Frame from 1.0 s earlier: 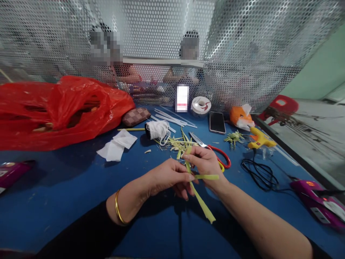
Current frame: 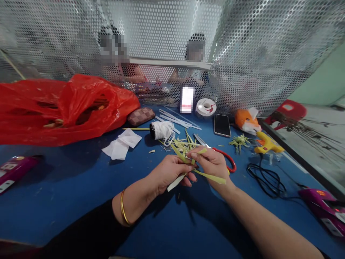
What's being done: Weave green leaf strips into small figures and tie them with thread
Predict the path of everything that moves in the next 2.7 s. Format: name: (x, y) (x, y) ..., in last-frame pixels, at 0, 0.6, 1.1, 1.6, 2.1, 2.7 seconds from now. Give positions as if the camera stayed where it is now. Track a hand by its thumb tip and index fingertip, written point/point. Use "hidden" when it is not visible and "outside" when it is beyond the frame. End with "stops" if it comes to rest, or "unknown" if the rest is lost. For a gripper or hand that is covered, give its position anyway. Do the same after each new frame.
woven green leaf strip figure: (189, 164) (185, 154) stops
left hand: (193, 168)/(196, 171) (187, 153)/(191, 151) (190, 151)/(190, 149) (188, 152)/(188, 150) (185, 150)/(189, 148) (183, 150)/(186, 149)
right hand: (191, 154)/(189, 157) (195, 147)/(193, 150) (179, 161)/(182, 177) (178, 166)/(185, 181) (189, 154)/(184, 150) (192, 153)/(190, 161)

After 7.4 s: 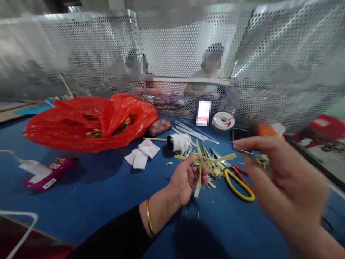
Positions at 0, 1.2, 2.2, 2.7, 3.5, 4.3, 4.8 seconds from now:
woven green leaf strip figure: (201, 163) (207, 168) (213, 164) (209, 166) (209, 175) (206, 178) (201, 170)
left hand: (193, 155)/(206, 159) (212, 171)/(214, 168) (212, 166)/(209, 164) (211, 169)/(209, 164) (213, 172)/(214, 170) (216, 176)/(217, 176) (205, 166)/(203, 160)

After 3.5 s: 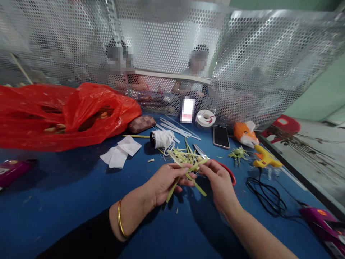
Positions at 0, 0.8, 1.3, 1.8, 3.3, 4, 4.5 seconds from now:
woven green leaf strip figure: (188, 171) (184, 175) (180, 167) (183, 170) (186, 170) (192, 179) (189, 171)
left hand: (191, 168)/(193, 167) (193, 172)/(195, 172) (184, 163)/(183, 157) (188, 167)/(189, 162) (186, 169)/(188, 164) (199, 181)/(200, 180) (192, 174)/(193, 172)
right hand: (201, 162)/(200, 163) (188, 188)/(182, 188) (189, 178)/(187, 185) (179, 195)/(171, 195) (194, 176)/(189, 176) (197, 169)/(197, 175) (195, 177)/(192, 170)

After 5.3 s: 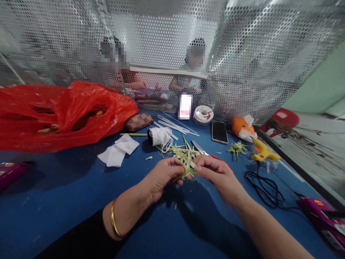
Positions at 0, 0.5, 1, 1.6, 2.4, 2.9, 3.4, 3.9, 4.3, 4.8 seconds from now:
left hand: (188, 173)/(184, 168) (188, 174)/(185, 170) (191, 173)/(187, 171) (190, 174)/(189, 173) (188, 170)/(192, 177) (188, 172)/(192, 175) (188, 166)/(194, 173) (189, 169)/(196, 178) (193, 173)/(192, 180) (192, 175)/(191, 181)
right hand: (195, 167)/(199, 175) (193, 174)/(199, 181) (192, 174)/(198, 181) (192, 173)/(200, 180) (188, 172)/(194, 175) (190, 172)/(190, 174) (188, 171)/(193, 161) (186, 170)/(192, 171) (190, 172)/(191, 164) (191, 170)/(186, 160)

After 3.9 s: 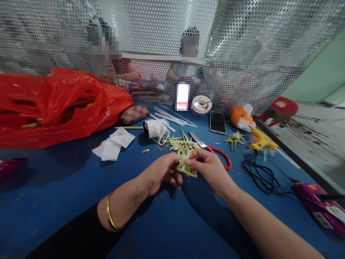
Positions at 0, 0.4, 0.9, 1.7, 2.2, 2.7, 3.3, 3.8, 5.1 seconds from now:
woven green leaf strip figure: (184, 165) (184, 163) (184, 163) (184, 164) (183, 164) (189, 167) (175, 155) (176, 157) (182, 163)
left hand: (185, 160)/(192, 168) (189, 164)/(189, 171) (189, 167)/(188, 172) (183, 154)/(190, 162) (184, 155)/(188, 164) (190, 161)/(191, 171) (177, 145)/(184, 148) (179, 145)/(185, 150) (183, 150)/(184, 159)
right hand: (182, 161)/(189, 163) (186, 163)/(188, 155) (188, 162)/(182, 152) (191, 159)/(180, 158) (190, 152)/(190, 152) (193, 149)/(195, 156) (178, 163)/(179, 170) (179, 170)/(183, 181) (187, 156)/(189, 159)

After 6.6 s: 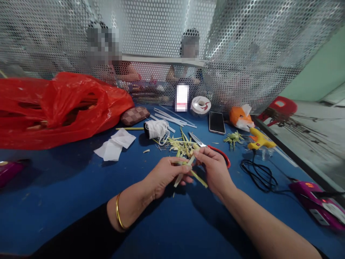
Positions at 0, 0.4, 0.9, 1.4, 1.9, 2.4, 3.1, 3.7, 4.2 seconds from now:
woven green leaf strip figure: (188, 168) (187, 169) (192, 188) (193, 191) (190, 173) (178, 152) (181, 153) (179, 152) (185, 159)
left hand: (193, 167)/(193, 168) (191, 162)/(193, 166) (199, 179)/(203, 187) (201, 192)/(206, 199) (195, 162)/(200, 172) (185, 150)/(187, 144) (186, 151)/(187, 148) (175, 143)/(184, 148) (189, 158)/(184, 162)
right hand: (193, 152)/(197, 160) (197, 147)/(195, 149) (184, 167)/(187, 170) (186, 162)/(189, 166) (198, 147)/(195, 148) (178, 165)/(178, 162) (178, 167)/(182, 178) (193, 149)/(192, 164) (190, 155)/(194, 169)

